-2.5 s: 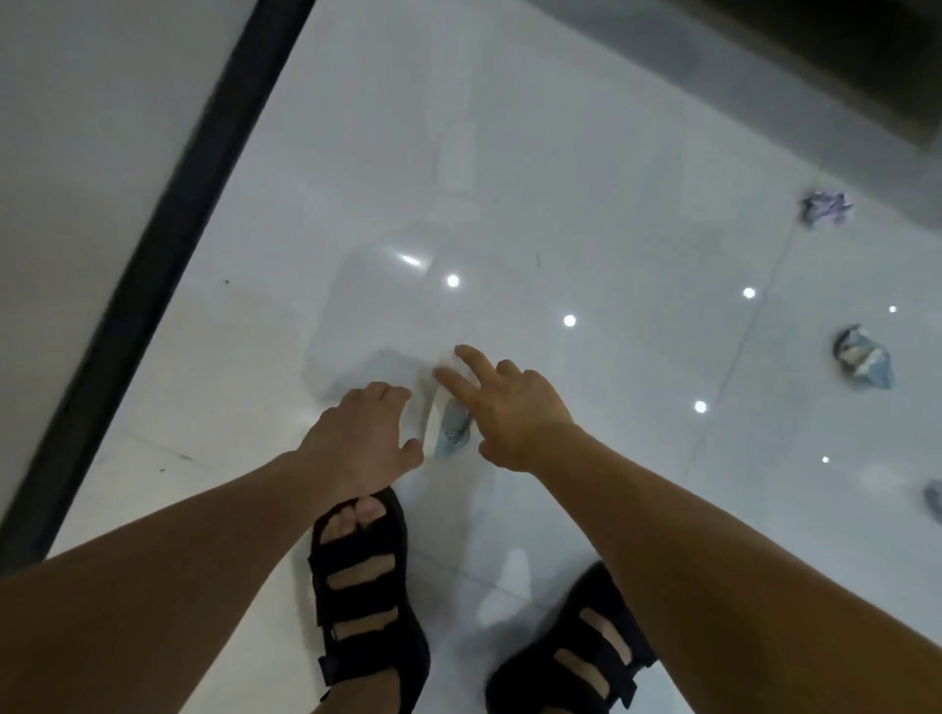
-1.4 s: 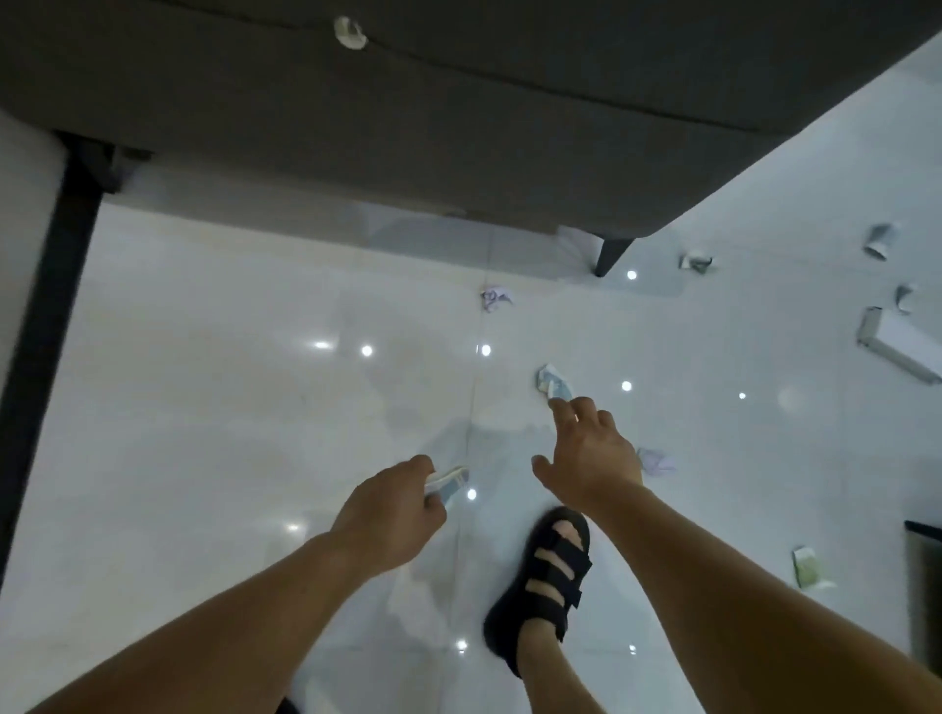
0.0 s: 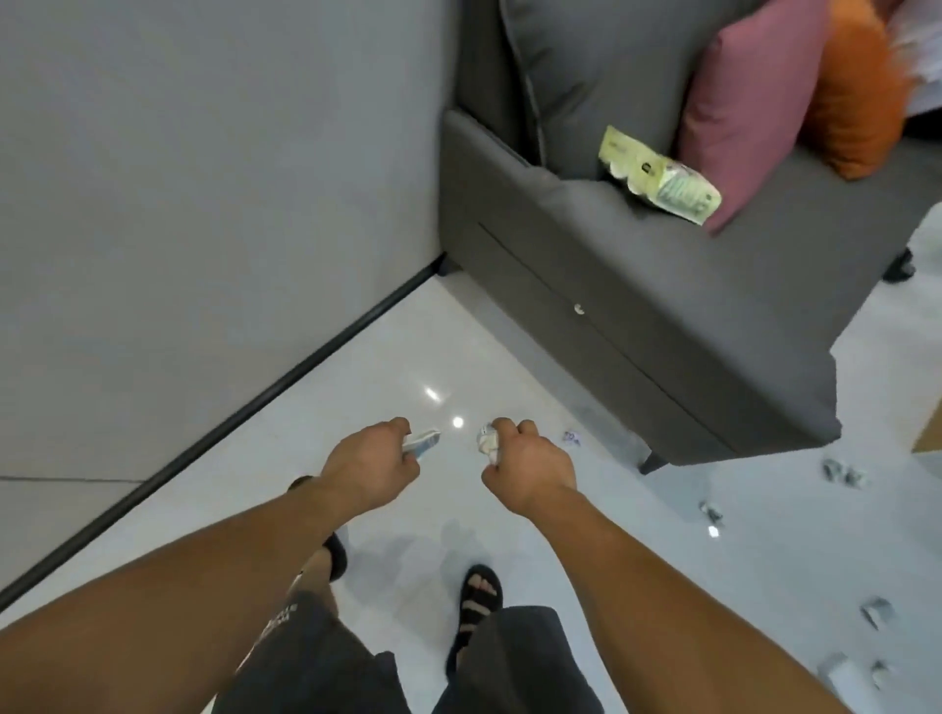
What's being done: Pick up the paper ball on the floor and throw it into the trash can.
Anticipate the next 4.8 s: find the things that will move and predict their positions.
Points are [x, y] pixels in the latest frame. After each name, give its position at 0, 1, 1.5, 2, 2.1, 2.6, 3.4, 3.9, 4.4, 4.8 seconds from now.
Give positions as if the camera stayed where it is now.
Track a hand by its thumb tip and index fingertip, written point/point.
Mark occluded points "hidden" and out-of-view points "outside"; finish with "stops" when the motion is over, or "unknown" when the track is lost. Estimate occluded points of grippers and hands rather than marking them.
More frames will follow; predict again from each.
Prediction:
flattened blue and white paper cup: [421, 442] hidden hidden hidden hidden hidden hidden hidden outside hidden
crumpled blue and white paper cup: [489, 442] hidden hidden hidden hidden hidden hidden outside hidden hidden

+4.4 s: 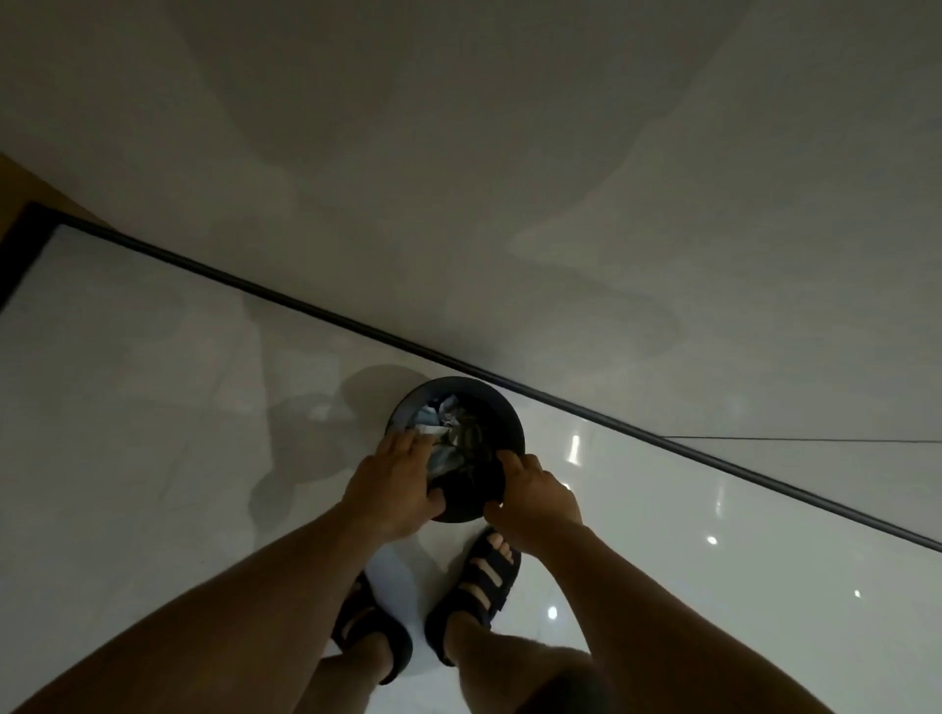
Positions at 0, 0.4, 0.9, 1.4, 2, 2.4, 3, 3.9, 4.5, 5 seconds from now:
left hand: [443, 487]/[431, 428] [562, 581]/[539, 456] unknown
right hand: [486, 501]/[498, 452] [647, 616]/[685, 504] unknown

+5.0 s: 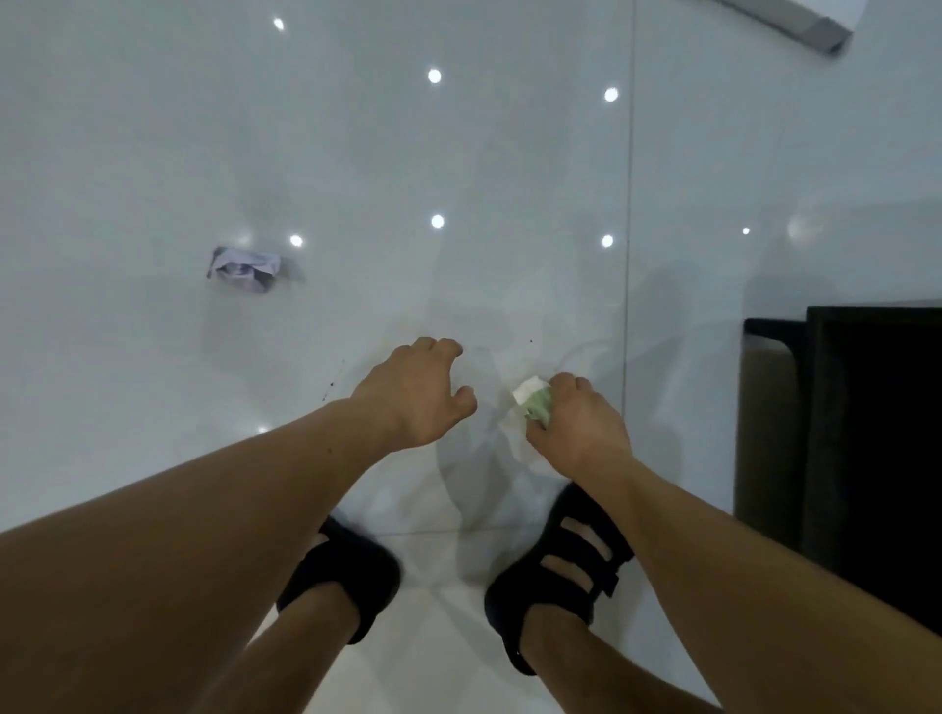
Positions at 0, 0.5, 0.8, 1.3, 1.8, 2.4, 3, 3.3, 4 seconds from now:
crushed green paper cup: [534, 400] [150, 349] outside [104, 333] outside hidden hidden hidden hidden
pale purple paper ball: [246, 268] [246, 268] [246, 268] [238, 286] hidden hidden hidden hidden hidden
left hand: [472, 383]/[457, 338] [43, 302]/[71, 343] outside [71, 331]/[81, 350] outside unknown
right hand: [532, 415]/[552, 386] [139, 466]/[157, 282] outside [252, 297]/[205, 267] outside unknown

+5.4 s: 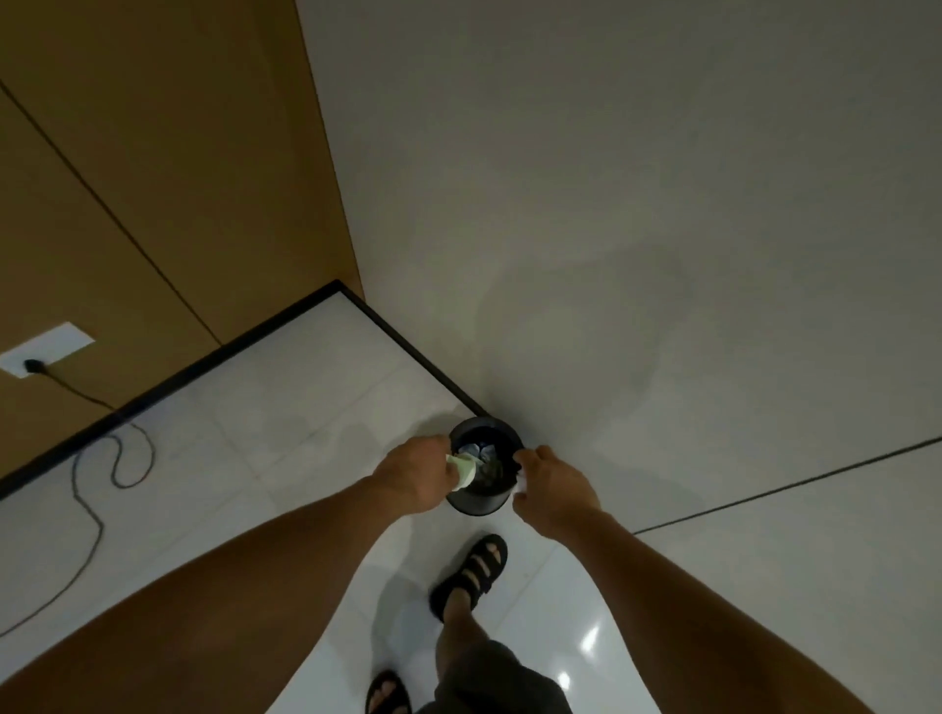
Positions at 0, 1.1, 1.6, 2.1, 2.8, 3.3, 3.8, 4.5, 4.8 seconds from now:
crushed green paper cup: [462, 471] [474, 426] [472, 391] hidden hidden hidden hidden hidden hidden
left hand: [455, 463]/[443, 456] [469, 430]/[470, 412] [520, 378]/[530, 361] [701, 583]/[745, 557] outside outside unknown
right hand: [517, 492]/[516, 452] [486, 442]/[503, 426] [532, 410]/[570, 387] [695, 685]/[778, 694] outside unknown

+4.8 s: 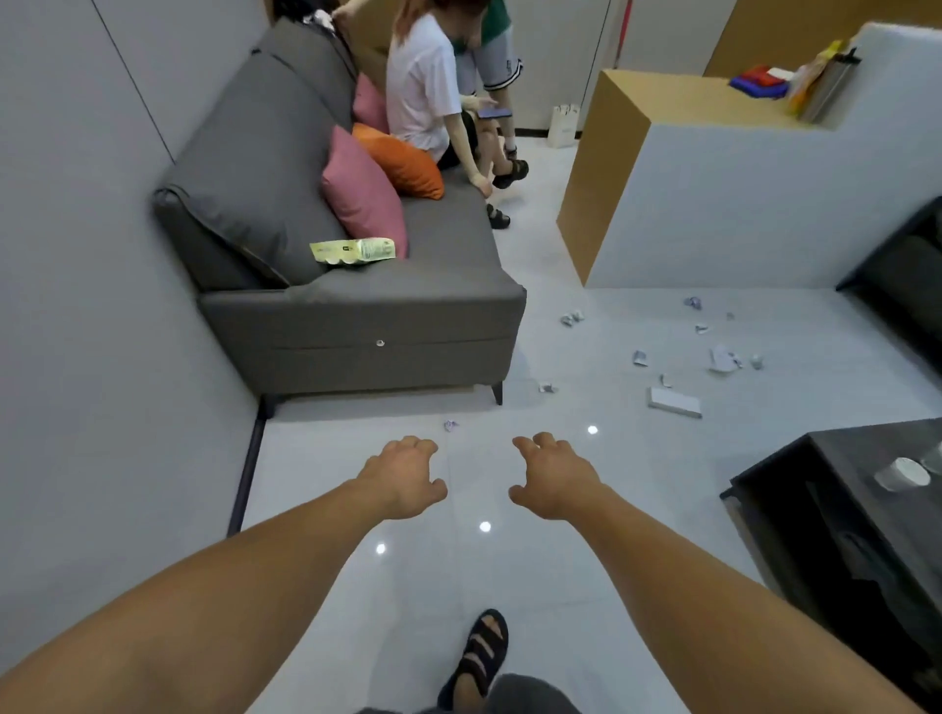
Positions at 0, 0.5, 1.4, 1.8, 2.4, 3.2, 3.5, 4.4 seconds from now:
small purple and white paper ball: [450, 425] [450, 425] [448, 426] [462, 413] [529, 385] [525, 399] [531, 389] [571, 486]
crushed white and teal paper cup: [548, 389] [548, 389] [548, 389] [548, 389] [548, 389] [545, 392] [555, 392] [555, 423]
left hand: [443, 480]/[431, 442] [445, 387]/[432, 376] [442, 438]/[432, 432] [467, 414]/[465, 414] [534, 389]/[529, 385] [527, 402]/[525, 399] [534, 392]/[531, 390] [576, 486]/[550, 486]
right hand: [513, 487]/[518, 438] [496, 389]/[493, 365] [452, 429]/[445, 419] [463, 418]/[462, 417] [567, 390]/[566, 379] [552, 396]/[543, 390] [562, 389]/[552, 387] [561, 416]/[537, 420]

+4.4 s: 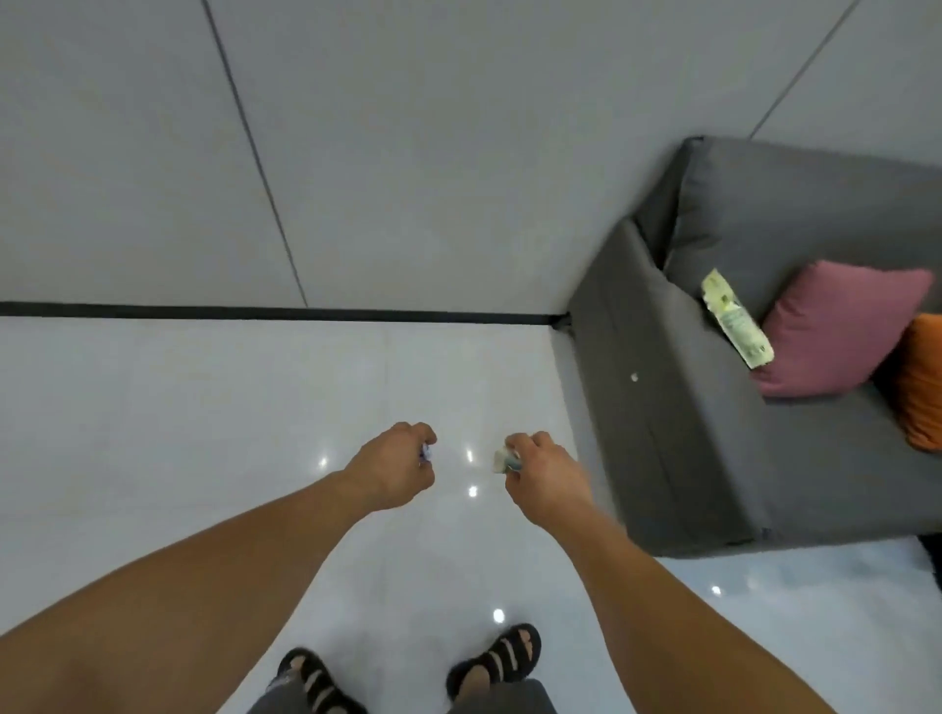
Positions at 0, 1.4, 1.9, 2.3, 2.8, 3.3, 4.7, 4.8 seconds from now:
small purple and white paper ball: [425, 453] outside outside outside outside outside hidden hidden
crushed white and teal paper cup: [508, 462] outside outside outside outside outside hidden hidden
left hand: [427, 463]/[432, 442] outside outside outside outside outside outside outside
right hand: [516, 466]/[509, 440] outside outside outside outside outside outside outside

